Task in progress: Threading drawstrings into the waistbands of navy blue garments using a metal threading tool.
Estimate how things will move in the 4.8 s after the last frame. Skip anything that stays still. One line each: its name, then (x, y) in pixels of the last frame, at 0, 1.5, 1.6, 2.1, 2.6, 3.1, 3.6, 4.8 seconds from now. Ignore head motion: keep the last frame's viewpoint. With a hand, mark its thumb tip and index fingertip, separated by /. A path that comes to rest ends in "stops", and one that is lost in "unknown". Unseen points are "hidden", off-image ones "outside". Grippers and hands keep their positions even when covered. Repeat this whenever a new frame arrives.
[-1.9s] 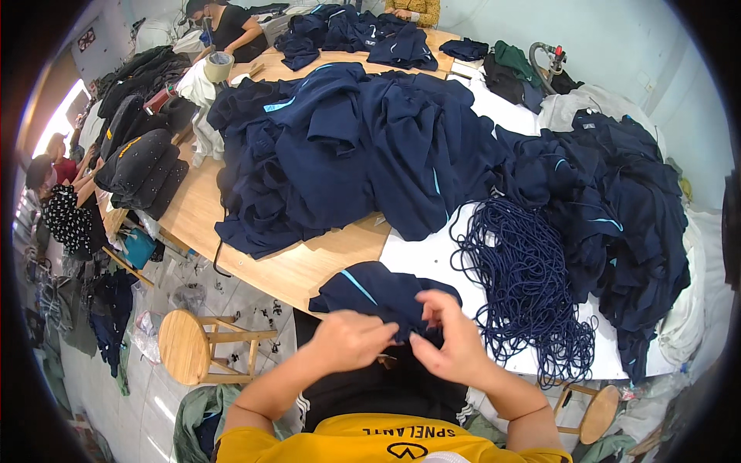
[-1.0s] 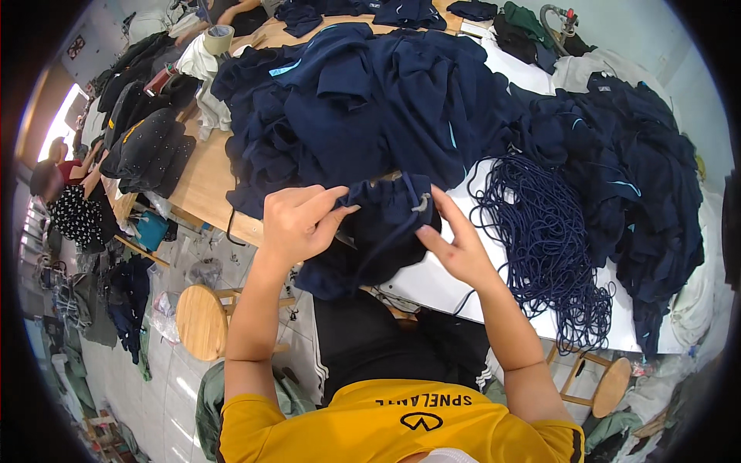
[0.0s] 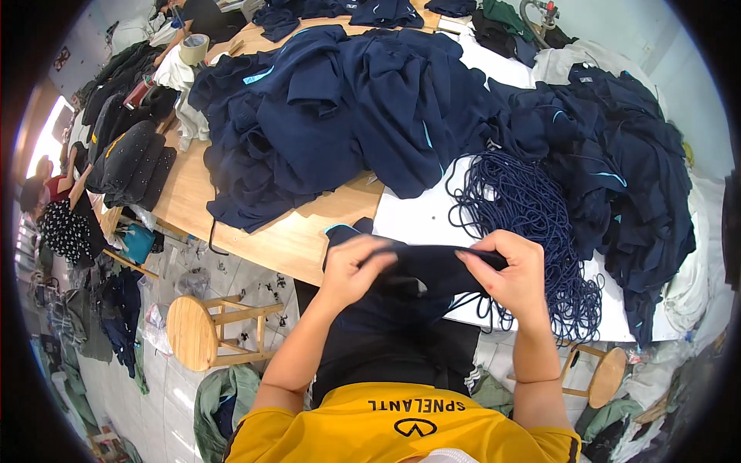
navy shorts with light blue stripes: (399, 278) (432, 273) (429, 276) (418, 276) (262, 241) (381, 222) (391, 214) (408, 256)
navy drawstring: (463, 303) hidden hidden hidden hidden hidden (450, 316) hidden
left hand: (388, 262)/(388, 250) (419, 247)/(409, 239) (415, 264)/(404, 260) (430, 280)/(425, 270) (119, 235)/(117, 228) (359, 202)/(343, 195) (332, 179)/(315, 167) (419, 288)/(419, 280)
right hand: (466, 257)/(477, 254) (505, 222)/(508, 229) (501, 222)/(506, 230) (448, 280)/(463, 225) (516, 276)/(524, 248) (395, 236)/(410, 183) (502, 218)/(503, 185) (518, 250)/(526, 258)

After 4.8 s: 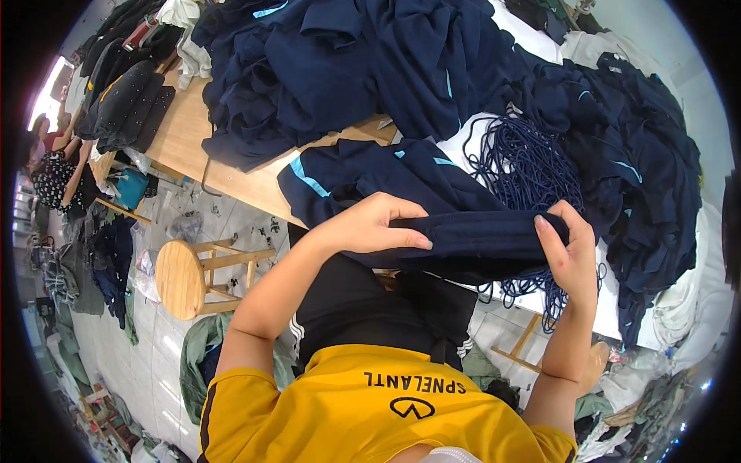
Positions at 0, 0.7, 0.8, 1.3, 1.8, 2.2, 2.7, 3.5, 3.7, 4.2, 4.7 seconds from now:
navy shorts with light blue stripes: (417, 208) (413, 213) (409, 212) (404, 209) (416, 198) (405, 217) (391, 209) (375, 198) (403, 238) (391, 224) (382, 224)
left hand: (426, 245)/(426, 237) (411, 260)/(411, 239) (418, 262)/(415, 242) (389, 228)/(380, 220) (437, 237)/(430, 217) (401, 275)/(398, 265) (398, 279)/(398, 263) (334, 161)/(334, 148) (430, 193)/(423, 170) (350, 234)/(359, 224) (405, 285)/(391, 272)
right hand: (536, 219)/(543, 229) (519, 225)/(533, 226) (500, 242)/(510, 224) (487, 223)/(507, 165) (461, 248)/(471, 215) (496, 250)/(502, 243) (471, 254)/(481, 241) (443, 260)/(457, 192) (475, 214)/(484, 189) (514, 210)/(524, 215) (494, 285)/(496, 265)

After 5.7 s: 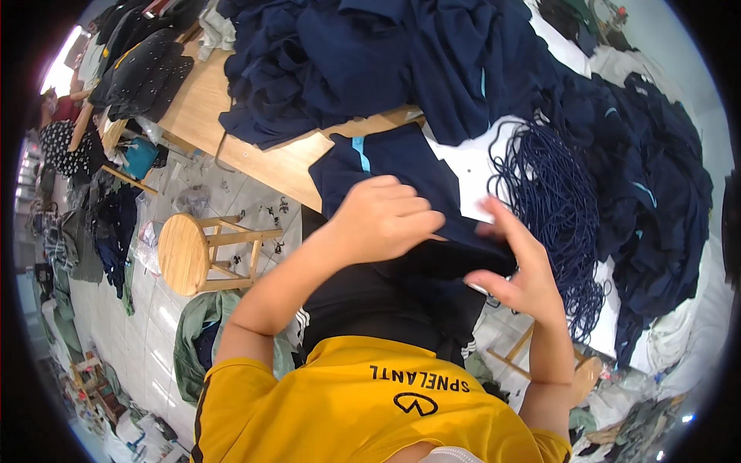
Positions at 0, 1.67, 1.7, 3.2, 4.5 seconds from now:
navy shorts with light blue stripes: (411, 203) (407, 206) (397, 203) (428, 214) (418, 234)
metal threading tool: (438, 237) (304, 173) (276, 170) (340, 152) hidden
navy drawstring: hidden (481, 277) (480, 276) (460, 281) hidden
left hand: (424, 228)/(423, 220) (329, 171)/(366, 157) (296, 164)/(334, 149) (269, 133)/(290, 121) (393, 264)/(399, 213)
right hand: (472, 271)/(491, 209) (457, 224)/(476, 166) (476, 212)/(493, 159) (432, 185)/(424, 160) (389, 212)/(372, 169)

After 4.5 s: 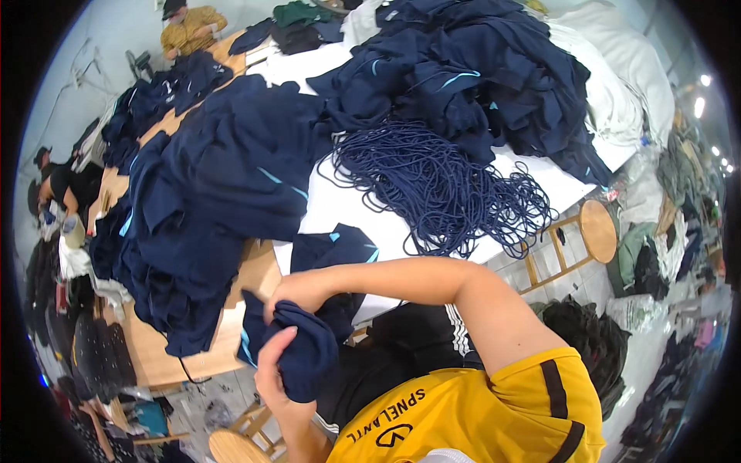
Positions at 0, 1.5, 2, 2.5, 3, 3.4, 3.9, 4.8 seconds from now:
metal threading tool: hidden (290, 356) outside (233, 399) (265, 371) (300, 340) (278, 333) (280, 334)
navy drawstring: hidden (272, 348) (327, 316) (354, 299) (337, 281) (328, 287) stops
left hand: (300, 358)/(271, 329) (232, 372)/(249, 347) outside (213, 383)/(223, 385) (357, 325)/(353, 332) (294, 320)/(289, 297) (236, 342)/(223, 320) (255, 339)/(225, 323)
right hand: (296, 318)/(259, 305) (299, 337)/(294, 326) (461, 90)/(439, 86) (375, 182)/(341, 175) (334, 316)/(330, 323) (396, 205)/(380, 204) (337, 306)/(323, 289) (339, 310)/(325, 307)

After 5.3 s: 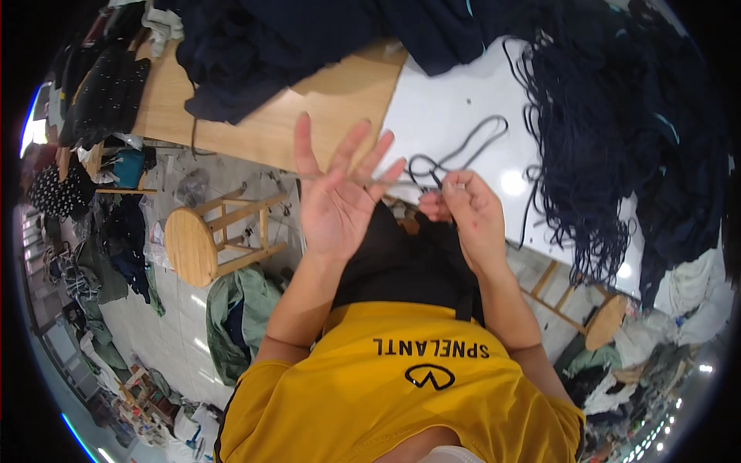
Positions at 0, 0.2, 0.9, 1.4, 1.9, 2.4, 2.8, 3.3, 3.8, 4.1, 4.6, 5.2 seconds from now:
metal threading tool: (353, 179) (362, 181) (697, 246) (628, 149) (604, 147) (584, 146) (541, 98) (508, 115) (474, 133) (545, 128) (560, 130) (470, 176)
navy drawstring: (449, 160) (450, 159) (457, 163) (487, 178) (496, 179) (503, 180) (493, 191) (499, 131) (489, 129) (481, 125) (479, 122) (488, 128)
navy shorts with light blue stripes: hidden hidden outside (371, 12) (482, 116) (421, 131) (407, 123) (399, 148) (388, 154) (407, 166) (409, 165) (391, 168)
left hand: (339, 169)/(305, 116) (348, 174)/(321, 119) outside (454, 156)/(433, 147) (362, 102)/(377, 77) (270, 95)/(258, 76) (490, 134)/(452, 87) (334, 94)/(348, 93) (348, 133)/(343, 123) (311, 115)/(327, 120) (310, 119)/(335, 131) (410, 157)/(418, 159)
right hand: (445, 186)/(437, 182) (456, 178)/(444, 174) (679, 234)/(677, 216) (584, 147)/(576, 145) (518, 152)/(498, 110) (549, 155)/(555, 159) (506, 130)/(513, 134) (486, 151)/(505, 161) (469, 171)/(476, 164) (519, 162)/(520, 157) (533, 163)/(534, 153) (519, 196)/(511, 178)

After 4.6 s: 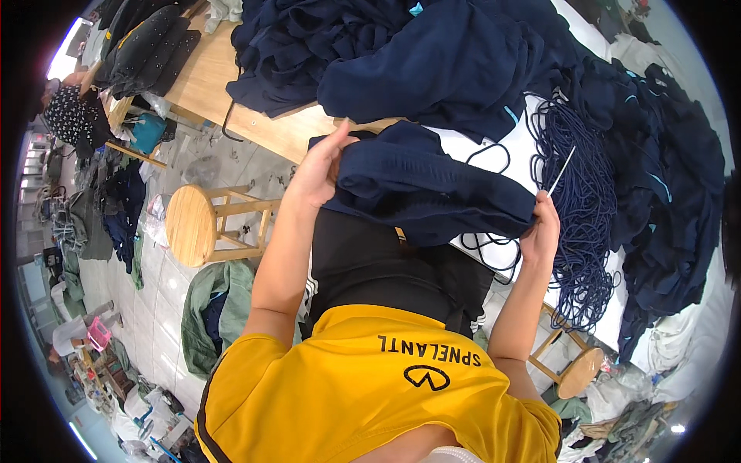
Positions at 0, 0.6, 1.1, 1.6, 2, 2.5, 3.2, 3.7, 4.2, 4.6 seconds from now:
metal threading tool: (559, 176) (476, 200) (490, 198) (471, 208) (476, 259) hidden hidden hidden hidden hidden
navy shorts with light blue stripes: (423, 185) (410, 180) (411, 180) (408, 180) (397, 185) (414, 187) (415, 197) (418, 204) (414, 191) (432, 202)
left hand: (343, 126)/(363, 142) (428, 174)/(433, 179) (423, 171)/(425, 175) (432, 193)/(430, 190) (449, 262)/(451, 251) (386, 184)/(394, 153) (427, 219)/(427, 197) (414, 221)/(422, 219) (454, 237)/(445, 224) (385, 177)/(375, 167)
right hand: (531, 203)/(533, 194) (516, 223)/(512, 206) (530, 224)/(524, 209) (509, 225)/(505, 212) (460, 285)/(455, 203) (499, 217)/(509, 219) (484, 226)/(495, 227) (528, 221)/(538, 233) (485, 192)/(485, 180) (544, 195)/(537, 212)

